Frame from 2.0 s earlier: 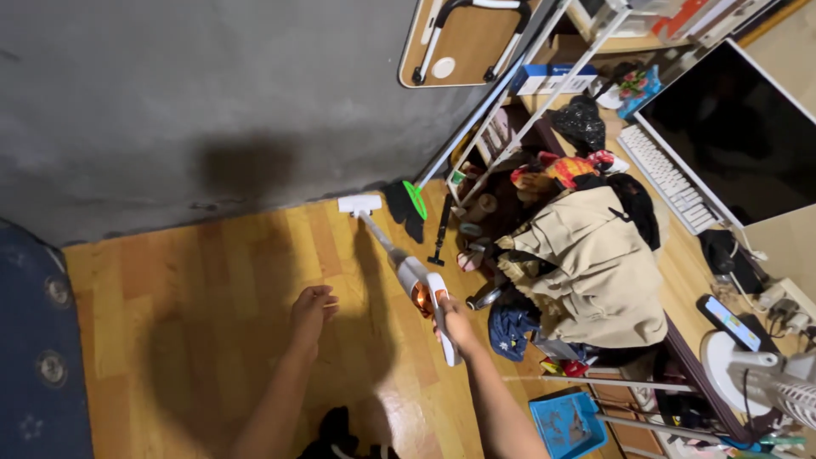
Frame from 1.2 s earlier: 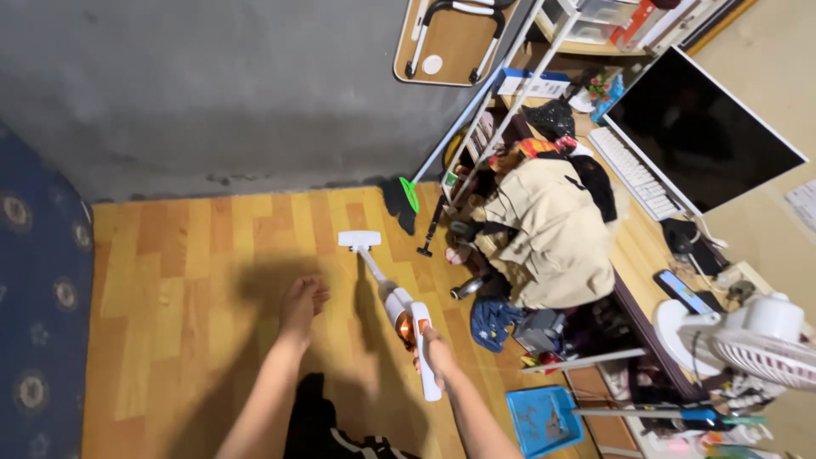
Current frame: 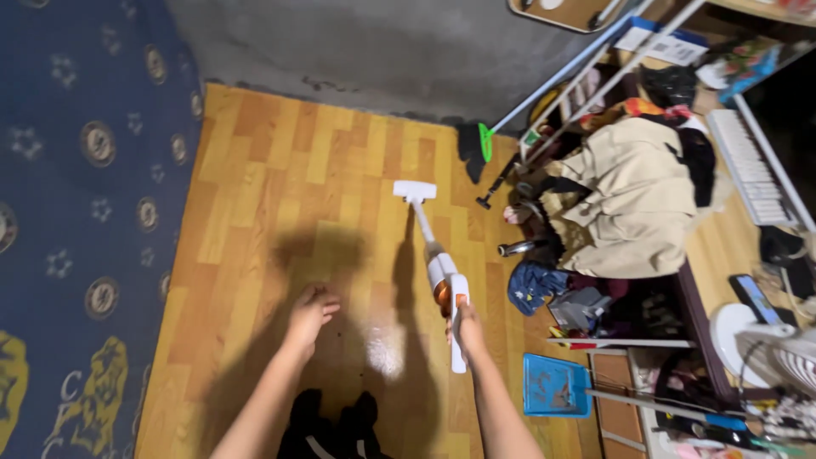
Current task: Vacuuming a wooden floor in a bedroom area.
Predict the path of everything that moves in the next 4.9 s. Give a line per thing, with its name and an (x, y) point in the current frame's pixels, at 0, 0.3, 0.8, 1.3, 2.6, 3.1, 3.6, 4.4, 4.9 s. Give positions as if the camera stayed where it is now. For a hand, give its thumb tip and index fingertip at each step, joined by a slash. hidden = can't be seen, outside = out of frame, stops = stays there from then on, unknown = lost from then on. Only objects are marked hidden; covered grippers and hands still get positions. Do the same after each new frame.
white stick vacuum cleaner: (440, 265) (440, 260) (451, 306) (454, 352) (451, 363) (467, 307) (471, 330) outside outside
left hand: (326, 293)/(330, 288) (323, 307)/(329, 300) (354, 319)/(361, 313) (348, 349)/(356, 341) (342, 357)/(351, 348) (367, 343)/(369, 337) (373, 357)/(377, 350) outside outside
right hand: (463, 297)/(452, 309) (465, 288)/(454, 296) (482, 335)/(467, 342) (493, 385)/(479, 394) (487, 405)/(473, 409) (497, 335)/(482, 345) (500, 361)/(484, 373) outside outside

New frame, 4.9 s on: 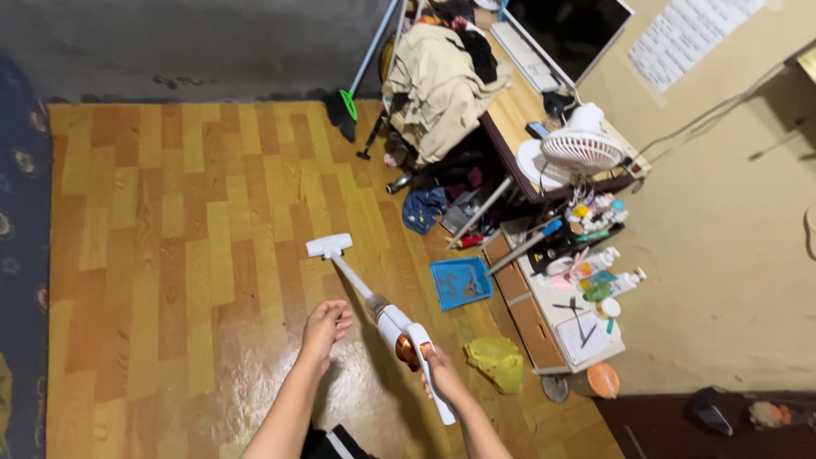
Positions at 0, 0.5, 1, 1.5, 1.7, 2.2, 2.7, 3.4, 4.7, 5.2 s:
white stick vacuum cleaner: (389, 319) (388, 321) (357, 245) (355, 236) (369, 255) (419, 316) (448, 359) (412, 270) (396, 218) (436, 295)
left hand: (338, 307)/(345, 303) (338, 305)/(344, 301) (275, 274)/(281, 271) (274, 271)/(281, 269) (289, 278)/(294, 275) (342, 313)/(347, 309) (377, 332)/(382, 328) (339, 278)/(343, 274) (315, 234)/(320, 232) (366, 280)/(371, 276)
right hand: (429, 346)/(419, 353) (426, 351)/(415, 360) (390, 263)/(381, 274) (385, 252)/(378, 264) (401, 274)/(394, 283) (462, 340)/(450, 346) (493, 390)/(481, 395) (443, 291)/(432, 298) (425, 232)/(415, 245) (475, 316)/(463, 327)

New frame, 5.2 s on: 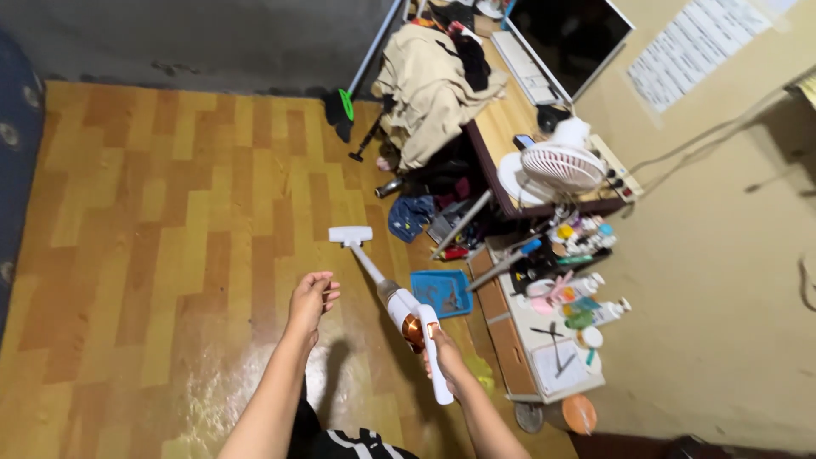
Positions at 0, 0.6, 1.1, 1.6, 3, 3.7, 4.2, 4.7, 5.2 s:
white stick vacuum cleaner: (400, 302) (421, 358) (342, 306) (251, 234) (261, 389) (232, 375) (178, 279) (151, 243) (140, 283)
left hand: (325, 279)/(331, 275) (310, 336)/(317, 331) (213, 343)/(222, 336) (131, 317)/(142, 312) (152, 402)/(165, 390) (95, 395)/(110, 384) (36, 353)/(52, 343) (1, 356)/(18, 349) (11, 362)/(32, 354)
right hand: (437, 327)/(424, 337) (476, 375)/(466, 394) (391, 311)/(383, 334) (292, 239)/(285, 261) (310, 401)/(302, 434) (279, 383)/(274, 402) (218, 286)/(211, 312) (178, 264)/(171, 282) (175, 307)/(161, 332)

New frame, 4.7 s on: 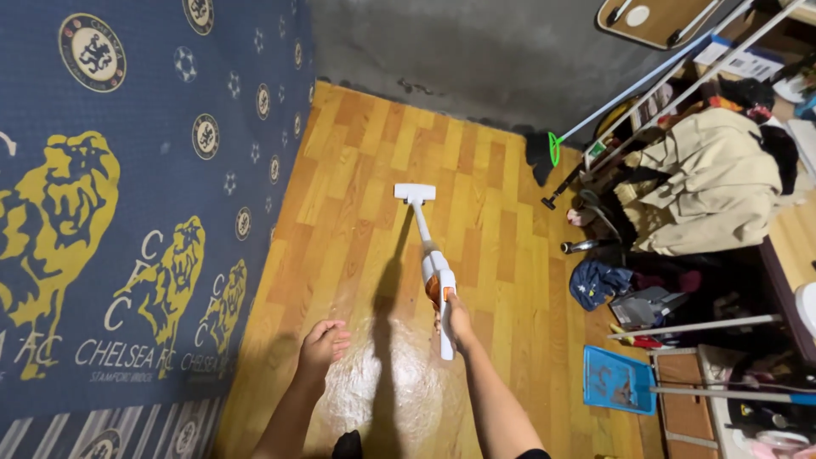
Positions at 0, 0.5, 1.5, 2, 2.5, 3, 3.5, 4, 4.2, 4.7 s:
white stick vacuum cleaner: (433, 263) (433, 301) outside (422, 381) (406, 301) (404, 263) (407, 236) (415, 252) (418, 275) (439, 336)
left hand: (337, 329)/(343, 325) (354, 341)/(360, 337) (395, 453)/(403, 440) (338, 396)/(346, 388) (309, 312)/(318, 310) (299, 290)/(307, 289) (297, 292)/(302, 292) (303, 301)/(311, 300) (319, 306)/(326, 304) (348, 316)/(353, 317)
right hand: (451, 289)/(440, 301) (456, 332)/(439, 349) outside (449, 413)/(435, 427) (427, 333)/(415, 344) (424, 292)/(409, 307) (431, 257)/(418, 270) (447, 270)/(431, 285) (451, 302)/(435, 319) (490, 387)/(476, 403)

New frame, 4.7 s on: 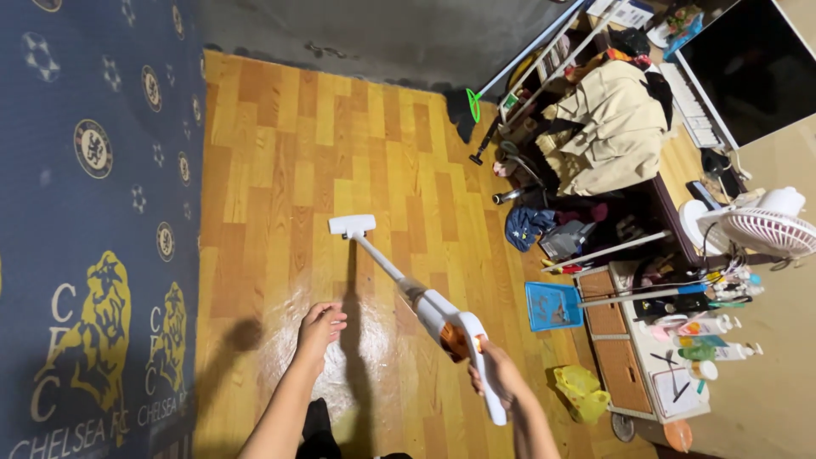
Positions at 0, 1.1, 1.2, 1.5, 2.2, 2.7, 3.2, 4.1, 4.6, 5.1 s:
white stick vacuum cleaner: (430, 305) (360, 277) (360, 284) (376, 337) outside outside (323, 358) (304, 371) outside outside
left hand: (336, 307)/(340, 306) (296, 330)/(302, 325) (296, 332)/(304, 327) (311, 361)/(317, 353) outside/(330, 451) outside (212, 421)/(222, 408) (223, 431)/(234, 419) outside outside
right hand: (486, 338)/(476, 355) (391, 302)/(379, 321) (392, 312)/(377, 333) (410, 369)/(399, 388) outside outside (372, 379)/(364, 403) (346, 399)/(336, 421) outside outside

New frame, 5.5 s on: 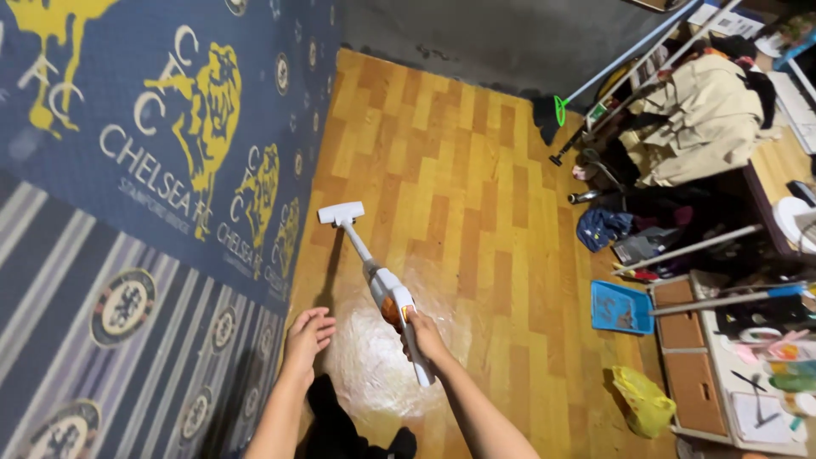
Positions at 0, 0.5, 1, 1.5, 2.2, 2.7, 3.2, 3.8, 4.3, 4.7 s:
white stick vacuum cleaner: (383, 283) (351, 218) (377, 257) (458, 325) (450, 291) (449, 274) (508, 291) (552, 291) (496, 284) (534, 327)
left hand: (318, 315)/(326, 311) (300, 291)/(307, 290) (375, 295)/(375, 291) (492, 337)/(479, 317) (458, 291)/(454, 284) (453, 282)/(454, 262) (502, 289)/(491, 278) (529, 348)/(510, 340) (539, 402)/(520, 400) (539, 399)/(524, 392)
right hand: (410, 307)/(402, 326) (369, 243)/(361, 258) (404, 287)/(394, 304) (514, 352)/(507, 363) (500, 301)/(496, 313) (504, 273)/(505, 288) (561, 278)/(565, 293) (590, 271)/(595, 286) (522, 261)/(532, 280) (569, 302)/(576, 321)

